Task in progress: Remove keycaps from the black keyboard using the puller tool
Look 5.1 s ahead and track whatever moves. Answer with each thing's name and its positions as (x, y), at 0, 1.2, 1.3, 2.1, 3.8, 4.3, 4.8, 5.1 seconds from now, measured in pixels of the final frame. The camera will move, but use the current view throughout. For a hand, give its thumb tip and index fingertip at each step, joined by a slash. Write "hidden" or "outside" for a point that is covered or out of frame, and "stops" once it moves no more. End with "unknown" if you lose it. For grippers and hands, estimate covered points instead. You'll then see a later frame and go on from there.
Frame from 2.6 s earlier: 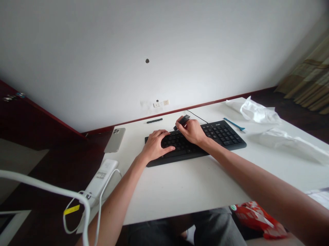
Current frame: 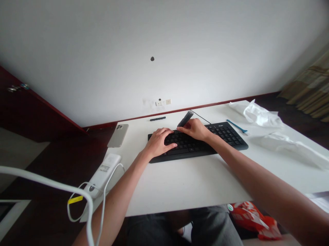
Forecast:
dark gray keycap puller tool: (185, 120) (185, 116) (184, 117) (188, 124) (134, 119) (139, 115) stops
small black keycap: hidden hidden hidden hidden (176, 129) (185, 120) (174, 117) (170, 115)
left hand: (176, 144)/(176, 133) (175, 143)/(176, 133) (175, 143)/(176, 133) (174, 143)/(175, 134) (139, 122)/(141, 125) (141, 119)/(143, 121) stops
right hand: (178, 129)/(181, 130) (177, 125)/(180, 128) (178, 126)/(180, 128) (180, 130)/(178, 128) (177, 130)/(171, 127) (186, 120)/(184, 120) (176, 116)/(173, 116) (172, 114)/(169, 114)

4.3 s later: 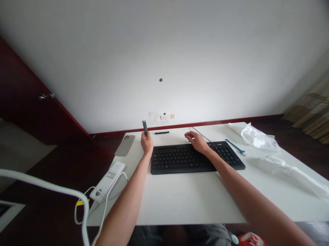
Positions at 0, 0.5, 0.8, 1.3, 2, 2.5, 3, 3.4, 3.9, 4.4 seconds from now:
small black keycap: (187, 137) (176, 132) (173, 130) (171, 131) stops
right hand: (187, 137)/(185, 136) (178, 132)/(175, 132) (175, 129)/(172, 129) (175, 132)/(170, 131) (173, 132)/(169, 131) (173, 133)/(169, 131) (172, 133)/(169, 131) (173, 133)/(170, 130) (172, 133)/(169, 130) (170, 131)/(169, 128)

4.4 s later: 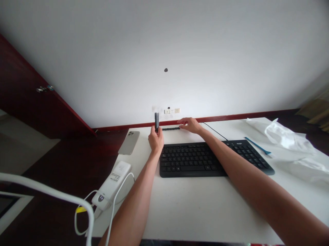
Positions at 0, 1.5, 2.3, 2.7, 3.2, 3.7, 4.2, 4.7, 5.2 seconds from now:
dark gray keycap puller tool: (157, 122) (203, 134) (207, 134) (206, 133) (207, 134) (209, 135) (211, 137) (207, 138) (208, 137)
left hand: (160, 128)/(160, 128) (193, 146)/(190, 138) (189, 145)/(191, 144) (189, 145)/(191, 144) (188, 144)/(190, 144) (189, 147)/(191, 145) (206, 170)/(195, 144) (203, 165)/(195, 145) (201, 163)/(194, 144)
right hand: (180, 127)/(178, 124) (202, 131)/(201, 137) (206, 128)/(206, 136) stops

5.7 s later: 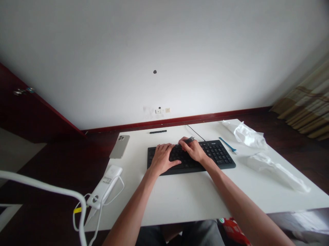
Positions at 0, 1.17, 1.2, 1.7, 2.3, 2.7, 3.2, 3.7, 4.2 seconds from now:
dark gray keycap puller tool: (187, 141) (184, 139) (184, 139) (183, 136) (188, 136) (181, 144) (153, 132) (141, 133) (142, 132)
small black keycap: hidden hidden hidden hidden hidden hidden hidden (174, 148) (172, 129)
left hand: (180, 161)/(176, 146) (179, 160)/(176, 147) (179, 160)/(176, 147) (179, 160)/(176, 146) (177, 155)/(175, 142) (173, 152)/(177, 140) (154, 139)/(154, 137) (143, 137)/(144, 139) (144, 137)/(145, 139)
right hand: (181, 141)/(180, 146) (177, 146)/(177, 144) (177, 146)/(177, 144) (176, 143)/(179, 145) (179, 141)/(179, 140) (170, 151)/(174, 152) (175, 148)/(173, 146) (176, 148)/(174, 148) (173, 130)/(171, 127)

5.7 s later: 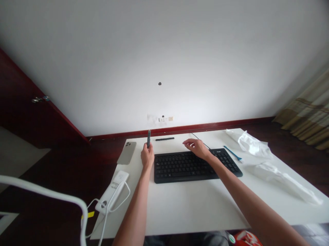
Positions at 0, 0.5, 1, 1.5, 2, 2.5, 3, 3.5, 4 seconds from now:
dark gray keycap puller tool: (149, 139) (167, 142) (187, 151) (186, 150) (191, 148) (194, 146) (200, 144) (197, 145) (196, 145)
left hand: (151, 143)/(151, 145) (165, 149)/(166, 145) (181, 157)/(181, 152) (181, 156)/(181, 152) (178, 152)/(181, 153) (179, 154)/(179, 148) (192, 174)/(188, 150) (190, 172)/(188, 151) (188, 169)/(188, 151)
right hand: (186, 144)/(183, 144) (189, 153)/(186, 149) (187, 153)/(185, 149) (188, 151)/(186, 150) (193, 146)/(190, 146) (195, 145)/(193, 145) (200, 144)/(196, 144) (196, 145)/(194, 144) (194, 145)/(192, 145)

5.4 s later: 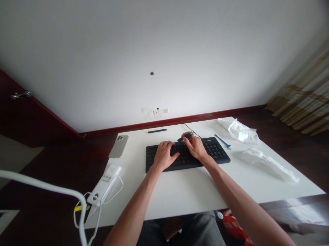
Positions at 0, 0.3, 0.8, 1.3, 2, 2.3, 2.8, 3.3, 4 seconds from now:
dark gray keycap puller tool: (186, 137) (185, 138) (187, 138) (189, 138) (186, 141) (187, 140) (187, 139) (189, 143) (184, 140)
right hand: (184, 137)/(182, 138) (184, 137)/(183, 139) (185, 137)/(184, 141) (183, 139)/(183, 141) (179, 145)/(178, 143) (178, 144)/(177, 142) (178, 144)/(178, 143) (179, 143)/(178, 142) (177, 142)/(176, 146)

